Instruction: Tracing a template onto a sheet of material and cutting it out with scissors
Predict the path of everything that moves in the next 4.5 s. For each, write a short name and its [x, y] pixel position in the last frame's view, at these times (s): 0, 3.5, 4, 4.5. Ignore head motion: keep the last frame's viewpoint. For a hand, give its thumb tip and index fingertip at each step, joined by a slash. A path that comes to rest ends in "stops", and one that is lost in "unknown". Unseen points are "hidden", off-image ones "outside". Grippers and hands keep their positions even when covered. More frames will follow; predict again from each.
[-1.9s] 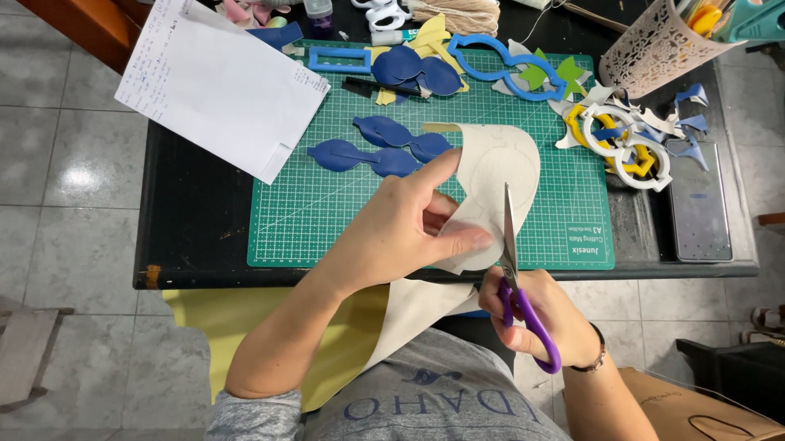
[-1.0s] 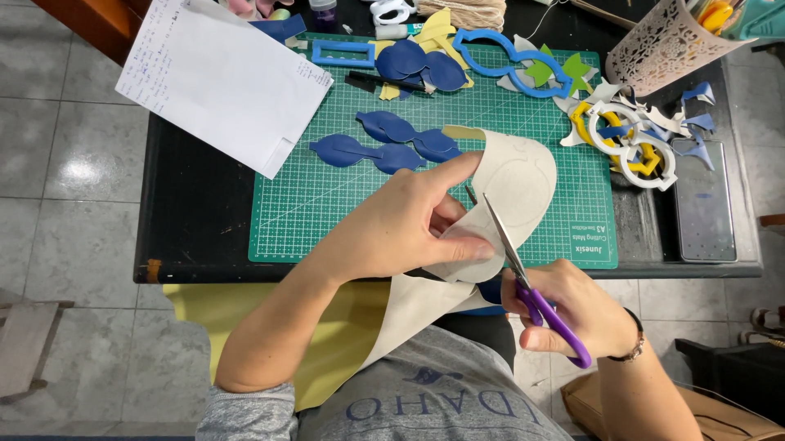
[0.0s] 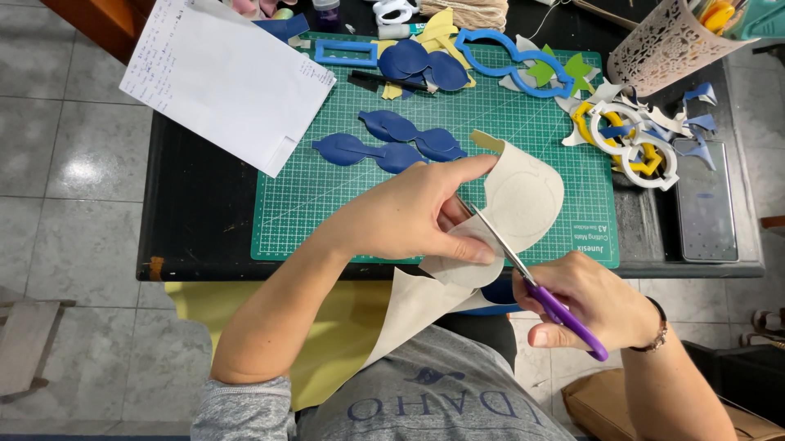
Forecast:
purple-handled scissors: [535, 285] [560, 240] [567, 255] [544, 266]
cream piece of material with traced outline: [505, 216] [527, 187] [533, 204] [514, 210]
right hand: [532, 342]/[540, 317] [561, 285]/[547, 276] [574, 295]/[549, 285] [548, 312]/[544, 298]

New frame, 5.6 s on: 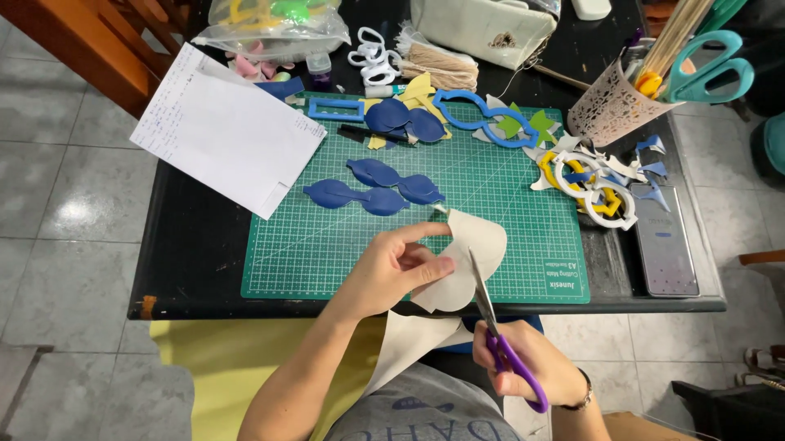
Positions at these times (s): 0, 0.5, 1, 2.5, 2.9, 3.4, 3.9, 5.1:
left hand: [452, 266]/[457, 238] [461, 272]/[464, 258] [469, 277]/[466, 288] [471, 283]/[465, 290] [471, 282]/[465, 291] [476, 261]/[463, 276] [483, 275]/[466, 306] [470, 276]/[461, 296]
right hand: [499, 384]/[497, 367] [490, 374]/[481, 364] [481, 370]/[473, 360] [472, 362]/[470, 366] [471, 362]/[471, 371] [475, 361]/[471, 355] [478, 355]/[464, 346] [480, 358]/[468, 356]

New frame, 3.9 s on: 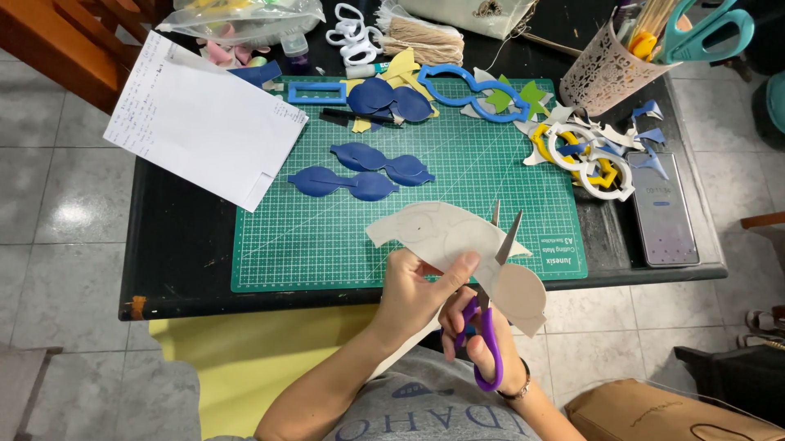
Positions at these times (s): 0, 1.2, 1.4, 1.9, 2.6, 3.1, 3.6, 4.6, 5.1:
purple-handled scissors: [486, 306] [482, 313] [486, 314] [490, 316] [494, 310] [496, 312] [499, 308] [501, 311] [504, 315]
cream piece of material with traced outline: [464, 251] [458, 255] [449, 247] [451, 250] [448, 249] [447, 249] [458, 235] [463, 230] [465, 230]
left hand: [474, 257]/[459, 291] [461, 259]/[453, 280] [467, 260]/[460, 265] [467, 266]/[454, 262] [465, 274]/[445, 248] [456, 274]/[436, 247] [469, 266]/[451, 212] [469, 271]/[445, 200] [465, 275]/[450, 199]
right hand: [472, 340]/[459, 331] [474, 343]/[465, 339] [477, 342]/[465, 333] [481, 344]/[468, 334] [491, 349]/[470, 340] [486, 347]/[477, 360] [493, 347]/[471, 356] [496, 351]/[484, 344] [498, 356]/[497, 350]

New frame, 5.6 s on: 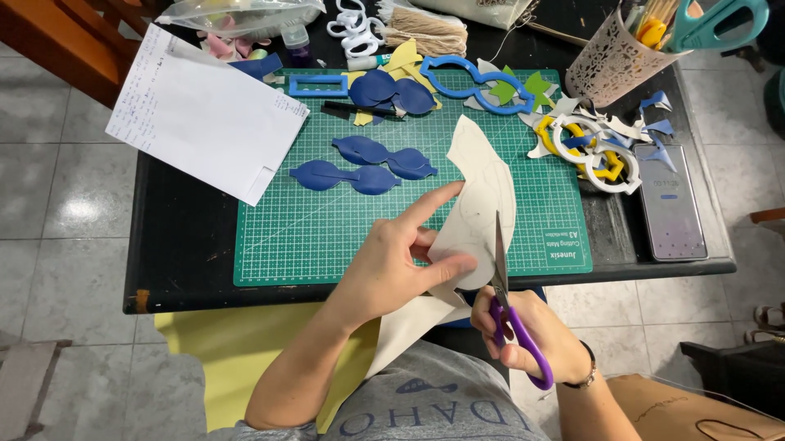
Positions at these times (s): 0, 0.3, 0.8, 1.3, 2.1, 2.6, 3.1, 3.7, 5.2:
purple-handled scissors: [504, 306] [508, 305] [513, 305] [518, 305] [505, 300] [494, 308] [493, 306] [505, 304] [503, 283]
cream piece of material with traced outline: [476, 220] [475, 218] [482, 224] [482, 228] [480, 223] [478, 239] [479, 234] [484, 236] [476, 201]
left hand: [474, 265]/[464, 184] [470, 266]/[465, 185] [472, 274]/[475, 192] [471, 277]/[480, 195] [473, 260]/[467, 187] [484, 270]/[461, 205] [474, 266]/[468, 189] [463, 268]/[504, 187] [480, 231]/[456, 250]
right hand: [505, 353]/[497, 335] [507, 354]/[508, 340] [513, 354]/[507, 335] [514, 355]/[521, 334] [504, 349]/[500, 335] [474, 344]/[449, 301] [482, 344]/[480, 338] [502, 350]/[511, 337] [493, 337]/[503, 316]

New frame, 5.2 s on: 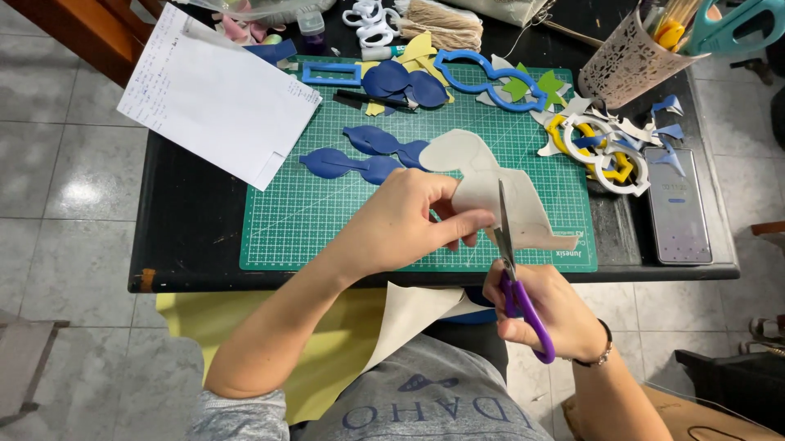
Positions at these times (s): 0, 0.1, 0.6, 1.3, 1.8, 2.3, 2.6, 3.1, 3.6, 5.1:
cream piece of material with traced outline: [491, 191] [491, 193] [494, 194] [496, 192] [514, 204] [502, 210] [496, 208] [495, 208] [500, 209] [480, 193]
left hand: [493, 221]/[468, 240] [497, 222]/[471, 243] [497, 222]/[473, 241] [504, 229]/[495, 239] [518, 233]/[504, 249] [510, 243]/[497, 256] [502, 238]/[497, 251] [504, 238]/[489, 253] [501, 225]/[484, 248] [490, 240]/[469, 208]
right hand: [500, 328]/[509, 309] [501, 328]/[509, 309] [499, 325]/[511, 308] [503, 328]/[499, 307] [511, 321]/[484, 307] [515, 324]/[485, 308] [508, 322]/[488, 311] [510, 327]/[481, 306] [509, 322]/[493, 315] [512, 330]/[503, 322]

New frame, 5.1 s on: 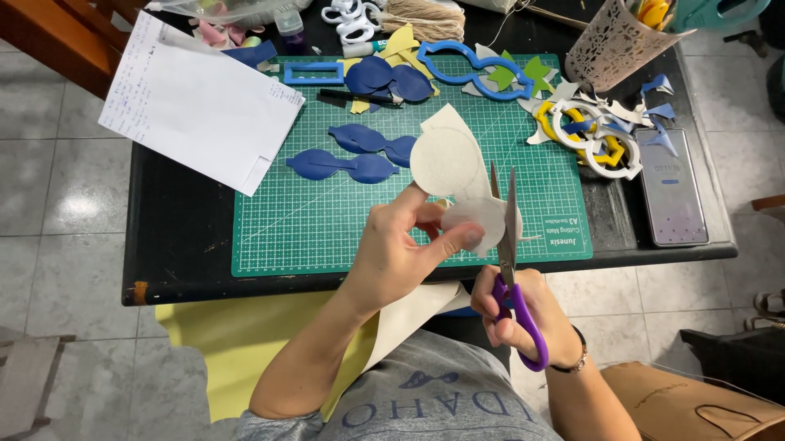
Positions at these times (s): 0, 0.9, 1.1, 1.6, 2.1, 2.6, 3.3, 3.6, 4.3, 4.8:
cream piece of material with traced outline: [464, 187] [474, 186] [478, 186] [484, 191] [494, 199] [486, 200] [493, 209] [494, 211] [488, 209] [478, 205]
left hand: [475, 235]/[453, 203] [480, 237]/[474, 160] [483, 228]/[477, 155] [483, 235]/[480, 152] [485, 234]/[488, 140] [477, 236]/[493, 141] [485, 240]/[517, 152] [485, 246]/[519, 154] [474, 216]/[498, 171] [480, 222]/[473, 195]
right hand: [500, 326]/[494, 317] [498, 326]/[501, 321] [499, 329]/[499, 318] [502, 323]/[504, 314] [501, 326]/[500, 308] [493, 322]/[507, 311] [505, 323]/[512, 302] [508, 324]/[519, 304] [501, 315]/[519, 299] [476, 316]/[481, 307]

